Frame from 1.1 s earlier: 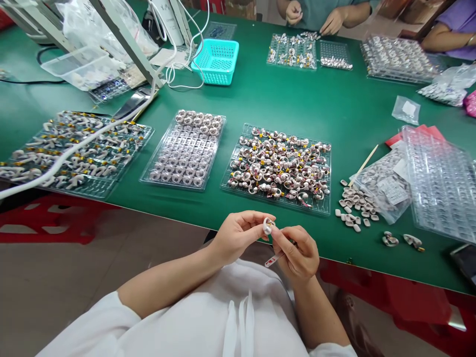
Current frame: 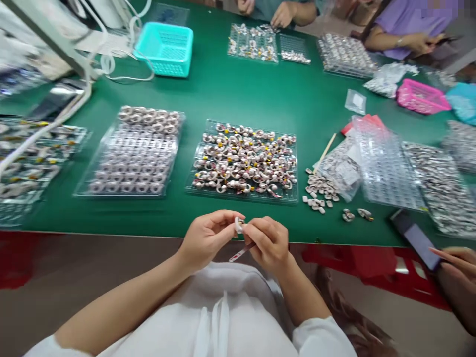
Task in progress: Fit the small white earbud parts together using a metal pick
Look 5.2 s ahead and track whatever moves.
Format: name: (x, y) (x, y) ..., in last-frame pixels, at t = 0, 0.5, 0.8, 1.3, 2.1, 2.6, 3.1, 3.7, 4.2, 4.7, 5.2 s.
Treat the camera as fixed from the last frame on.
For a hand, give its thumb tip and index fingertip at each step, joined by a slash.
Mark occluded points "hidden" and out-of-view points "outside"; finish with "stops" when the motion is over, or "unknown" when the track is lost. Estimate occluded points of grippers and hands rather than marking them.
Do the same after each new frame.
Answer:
white clip earbud: (239, 225) (245, 218) (250, 217) (243, 219) (238, 218) (241, 218) (242, 225) (245, 225) (247, 224) (249, 227) (245, 231)
metal tweezers pick: (241, 253) (332, 215) (328, 212) (277, 225) (263, 226) (264, 230) (265, 225) (266, 224) (264, 217) (262, 218) (262, 228)
small white earbud cap: hidden hidden (316, 205) (260, 221) (248, 221) (249, 220) (247, 223) (247, 221) (247, 220) (248, 223) (245, 226)
left hand: (247, 225)/(245, 221) (249, 218)/(250, 217) (252, 217)/(252, 215) (248, 218)/(250, 214) (241, 218)/(243, 212) (243, 218)/(246, 213) (241, 224)/(247, 219) (240, 224)/(250, 215) (237, 223)/(252, 212) (243, 229)/(253, 214) (238, 230)/(250, 218)
right hand: (249, 237)/(241, 230) (324, 210)/(323, 204) (316, 203)/(315, 200) (263, 226)/(260, 217) (252, 229)/(250, 225) (253, 229)/(250, 222) (251, 228)/(250, 223) (251, 225)/(250, 220) (251, 223)/(247, 215) (252, 227)/(247, 219) (247, 230)/(244, 223)

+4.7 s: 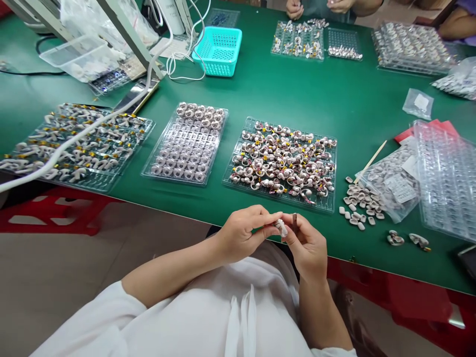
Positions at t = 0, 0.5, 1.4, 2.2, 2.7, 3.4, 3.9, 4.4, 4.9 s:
white clip earbud: (281, 228) (278, 232) (290, 236) (278, 240) (282, 225) (279, 236) (275, 235) (245, 223) (188, 118)
metal tweezers pick: (295, 222) (294, 232) (299, 227) (300, 245) (290, 232) (282, 254) (278, 266) (264, 248) (283, 246)
small white earbud cap: (280, 224) (278, 227) (285, 232) (273, 236) (282, 224) (281, 232) (277, 233) (246, 222) hidden
left hand: (276, 229)/(288, 217) (272, 229)/(285, 219) (283, 255)/(289, 216) (277, 250)/(291, 220) (276, 229)/(278, 225) (282, 247)/(284, 225) (283, 248)/(282, 230) (245, 216)/(246, 217) (189, 120)/(193, 121)
right hand: (283, 229)/(279, 219) (279, 231)/(276, 224) (284, 236)/(279, 232) (275, 241)/(269, 240) (281, 231)/(280, 221) (280, 239)/(279, 221) (277, 240)/(274, 223) (261, 238)/(253, 217) (279, 235)/(271, 222)

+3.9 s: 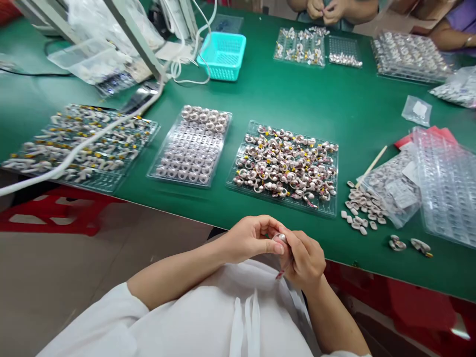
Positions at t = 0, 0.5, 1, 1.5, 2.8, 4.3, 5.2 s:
white clip earbud: (280, 239) (252, 227) (195, 123) hidden hidden hidden hidden
metal tweezers pick: (283, 270) (270, 252) (289, 250) (301, 243) (310, 224) (300, 241) (299, 244)
small white earbud cap: (282, 237) (253, 226) hidden hidden hidden hidden hidden
white clip earbud with yellow battery: hidden hidden hidden hidden (288, 223) (276, 230) (277, 231)
left hand: (288, 252)/(286, 234) (252, 220)/(252, 221) (196, 124)/(199, 125) (196, 128)/(202, 126) (284, 234)/(289, 222) (281, 233)/(284, 225) (275, 231)/(285, 226)
right hand: (282, 244)/(280, 227) (267, 242)/(259, 221) (283, 239)/(277, 226) (298, 235)/(293, 225) (288, 226)/(294, 217) (280, 239)/(284, 232) (284, 239)/(282, 236)

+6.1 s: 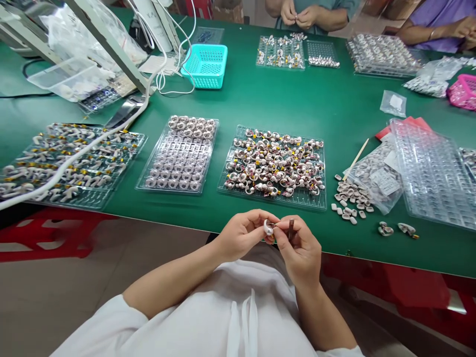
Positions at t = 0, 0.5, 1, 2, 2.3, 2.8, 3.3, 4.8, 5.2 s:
metal tweezers pick: (291, 231) (289, 231) (284, 237) (284, 234) (283, 223) (283, 220) (281, 222) (270, 245) (267, 252)
left hand: (276, 228)/(278, 225) (271, 227)/(278, 223) (275, 229)/(277, 226) (276, 230)/(274, 228) (274, 228)/(273, 223) (269, 227)/(273, 222) (265, 225)/(271, 225) (268, 225)/(270, 229) (269, 232)/(269, 231)
right hand: (277, 231)/(276, 230) (278, 232)/(277, 231) (275, 236)/(274, 233) (275, 234)/(271, 234) (276, 231)/(275, 232) (274, 226)/(272, 228) (273, 226)/(272, 229) (274, 239)/(265, 235) (274, 244)/(262, 239)

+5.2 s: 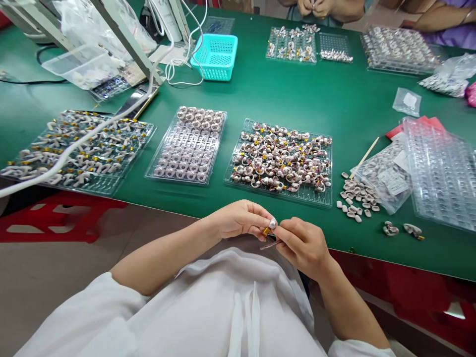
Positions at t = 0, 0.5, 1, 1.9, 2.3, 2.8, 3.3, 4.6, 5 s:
metal tweezers pick: (272, 244) (337, 231) (336, 242) (318, 242) (319, 240) (320, 239) (318, 233) (302, 221) (302, 222)
white clip earbud with yellow battery: (271, 225) (273, 215) (272, 215) (274, 217) (273, 218) (275, 218) (275, 218) (279, 222) (278, 225)
left hand: (275, 224)/(275, 224) (280, 216)/(278, 213) (275, 216)/(275, 210) (274, 216)/(277, 212) (273, 217)/(278, 213) (274, 216)/(279, 213) (275, 216)/(280, 215) (282, 222)/(287, 216) (280, 223)/(286, 220)
right hand: (279, 237)/(268, 230) (323, 228)/(310, 218) (313, 232)/(312, 224) (298, 236)/(300, 230) (298, 236)/(299, 230) (299, 235)/(300, 230) (300, 231)/(300, 227) (282, 220)/(284, 219) (281, 222)/(285, 222)

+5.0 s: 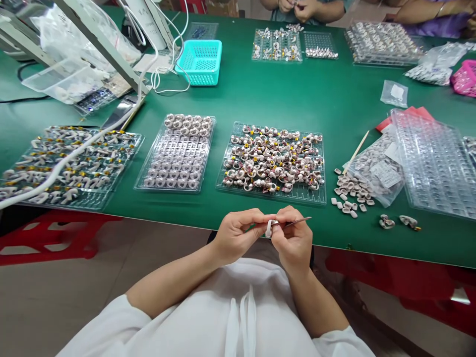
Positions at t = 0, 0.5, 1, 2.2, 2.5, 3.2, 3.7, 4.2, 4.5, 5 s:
metal tweezers pick: (295, 223) (289, 213) (297, 222) (289, 216) (289, 217) (288, 219) (291, 217) (293, 219) (290, 225) (293, 221)
white clip earbud with yellow battery: (271, 228) (269, 225) (263, 214) (266, 218) (266, 220) (267, 221) (270, 222) (270, 225) (268, 229) (271, 224)
left hand: (271, 227)/(278, 222) (271, 224)/(277, 215) (268, 213)/(269, 209) (266, 218)/(270, 212) (267, 219)/(269, 214) (267, 220)/(270, 215) (269, 221)/(273, 214) (270, 223)/(274, 218) (271, 227)/(272, 222) (272, 229)/(271, 220)

